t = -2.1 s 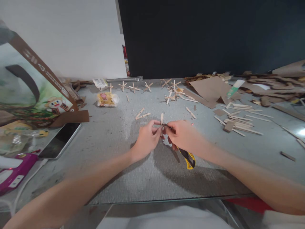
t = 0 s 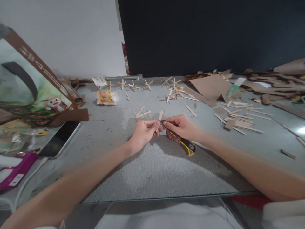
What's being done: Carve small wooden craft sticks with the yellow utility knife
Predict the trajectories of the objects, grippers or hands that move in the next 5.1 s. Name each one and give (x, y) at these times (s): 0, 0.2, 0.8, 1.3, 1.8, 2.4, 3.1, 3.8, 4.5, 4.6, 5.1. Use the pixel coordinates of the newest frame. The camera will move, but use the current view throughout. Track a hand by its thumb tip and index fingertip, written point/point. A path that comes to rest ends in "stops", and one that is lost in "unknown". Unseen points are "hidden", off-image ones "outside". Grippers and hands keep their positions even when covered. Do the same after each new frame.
yellow and black utility knife: (180, 139) (180, 138) (184, 138) (177, 122) (172, 124) (163, 127) (165, 126) (164, 127) (171, 122) (174, 118) (178, 116)
small wooden craft stick: (160, 120) (160, 120) (160, 119) (160, 119) (160, 120) (159, 119) (159, 118) (157, 122) (152, 115) (153, 115) (151, 113)
left hand: (164, 121)/(161, 132) (164, 120)/(162, 132) (163, 120)/(163, 127) (162, 121)/(161, 126) (161, 128)/(163, 127) (158, 130)/(160, 129) (156, 126)/(160, 123) (158, 126)/(157, 125) (158, 118)/(150, 121) (158, 117)/(151, 120) (157, 117)/(150, 115)
right hand: (162, 125)/(166, 132) (162, 125)/(167, 132) (165, 122)/(172, 130) (164, 121)/(160, 124) (161, 124)/(160, 124) (163, 130)/(160, 126) (161, 127)/(159, 124) (162, 128)/(160, 126) (164, 120)/(163, 120) (167, 115)/(167, 117) (171, 114)/(170, 113)

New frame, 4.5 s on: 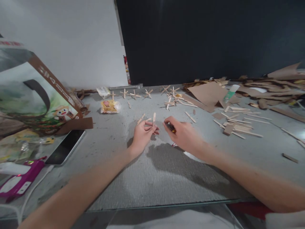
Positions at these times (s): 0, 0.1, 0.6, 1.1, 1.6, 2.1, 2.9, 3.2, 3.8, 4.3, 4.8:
yellow and black utility knife: (172, 128) (175, 124) (178, 122) (173, 125) hidden hidden (174, 128) (170, 123) (168, 134) stops
small wooden craft stick: (154, 122) (155, 122) (153, 120) (158, 123) (160, 122) (161, 133) (165, 135) (163, 135) stops
left hand: (159, 124)/(152, 127) (159, 124)/(153, 127) (158, 124)/(151, 122) (163, 126)/(160, 129) (161, 126)/(161, 128) (158, 133)/(160, 135) (165, 140)/(165, 139) (164, 140)/(167, 132) (166, 142)/(164, 131) stops
right hand: (165, 126)/(164, 126) (168, 122)/(168, 123) (171, 120)/(171, 119) (165, 127)/(166, 123) (168, 126)/(166, 128) (166, 129)/(167, 127) (166, 127)/(170, 131) (170, 127)/(168, 124) (172, 135)/(174, 136) stops

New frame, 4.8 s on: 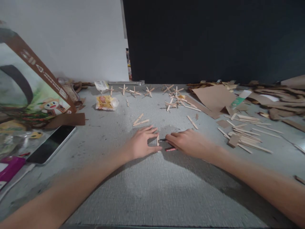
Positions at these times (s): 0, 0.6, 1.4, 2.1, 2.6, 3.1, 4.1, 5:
yellow and black utility knife: (164, 140) (163, 139) (162, 140) (162, 140) (162, 140) (163, 143) (164, 138) (172, 135)
left hand: (162, 149)/(161, 135) (162, 150)/(160, 137) (161, 150)/(160, 136) (161, 149)/(161, 137) (161, 151)/(162, 138) (161, 150)/(161, 131) (158, 146)/(155, 132) (162, 142)/(157, 129)
right hand: (170, 143)/(171, 143) (173, 144)/(171, 142) (172, 145)/(168, 142) (172, 146)/(169, 142) (170, 146)/(168, 142) (171, 145)/(168, 143) (165, 139)/(169, 138) (158, 137)/(160, 140)

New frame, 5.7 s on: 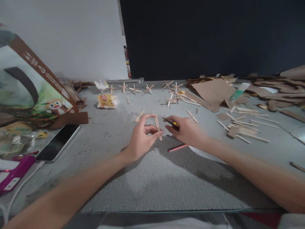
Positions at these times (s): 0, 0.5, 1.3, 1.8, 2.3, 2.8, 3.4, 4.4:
yellow and black utility knife: (174, 125) (173, 117) (178, 127) (175, 127) (166, 127) (165, 127) (166, 129) (183, 142)
small wooden craft stick: (158, 127) (159, 129) (158, 126) (150, 119) (155, 123) stops
left hand: (165, 132)/(156, 118) (162, 133)/(162, 120) (164, 128)/(160, 124) (158, 121)/(155, 124) (158, 130)/(159, 121) (157, 132)/(161, 123) stops
right hand: (166, 126)/(164, 124) (170, 119)/(171, 119) (165, 130)/(173, 137) (170, 127)/(169, 126) (168, 130)/(165, 128) (168, 131)/(163, 128) (169, 135)/(162, 130) (162, 131)/(163, 137)

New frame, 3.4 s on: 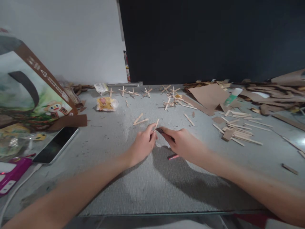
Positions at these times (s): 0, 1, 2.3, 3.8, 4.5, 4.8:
yellow and black utility knife: (163, 132) (179, 144) (170, 131) (173, 128) (169, 132) (168, 132)
right hand: (166, 138)/(160, 133) (160, 134)/(161, 140) (162, 134)/(165, 138) (165, 130)/(169, 134) (168, 133)/(163, 134) (167, 134)/(163, 134)

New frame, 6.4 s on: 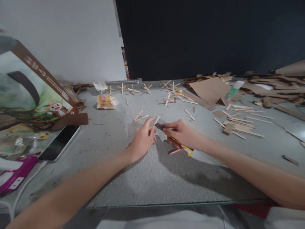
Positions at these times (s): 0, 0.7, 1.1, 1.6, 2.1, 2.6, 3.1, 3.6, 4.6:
yellow and black utility knife: (176, 140) (176, 139) (173, 140) (174, 140) (175, 138) (174, 140) (176, 140) (172, 128) (173, 129)
small wooden craft stick: (155, 123) (155, 124) (154, 123) (153, 123) (153, 120) (155, 120) (156, 121) (156, 132) (159, 128)
left hand: (154, 129)/(157, 120) (153, 128)/(159, 120) (154, 127)/(159, 121) (155, 126)/(158, 120) (156, 122)/(153, 117) (157, 122)/(153, 125) (155, 120)/(156, 125) (161, 127)/(158, 127) (164, 131)/(162, 127)
right hand: (162, 133)/(162, 137) (159, 130)/(160, 134) (159, 131)/(162, 136) (159, 130)/(161, 134) (160, 129)/(161, 130) (158, 130)/(161, 132) (159, 132)/(161, 134) (160, 130)/(162, 130) (161, 128)/(164, 133)

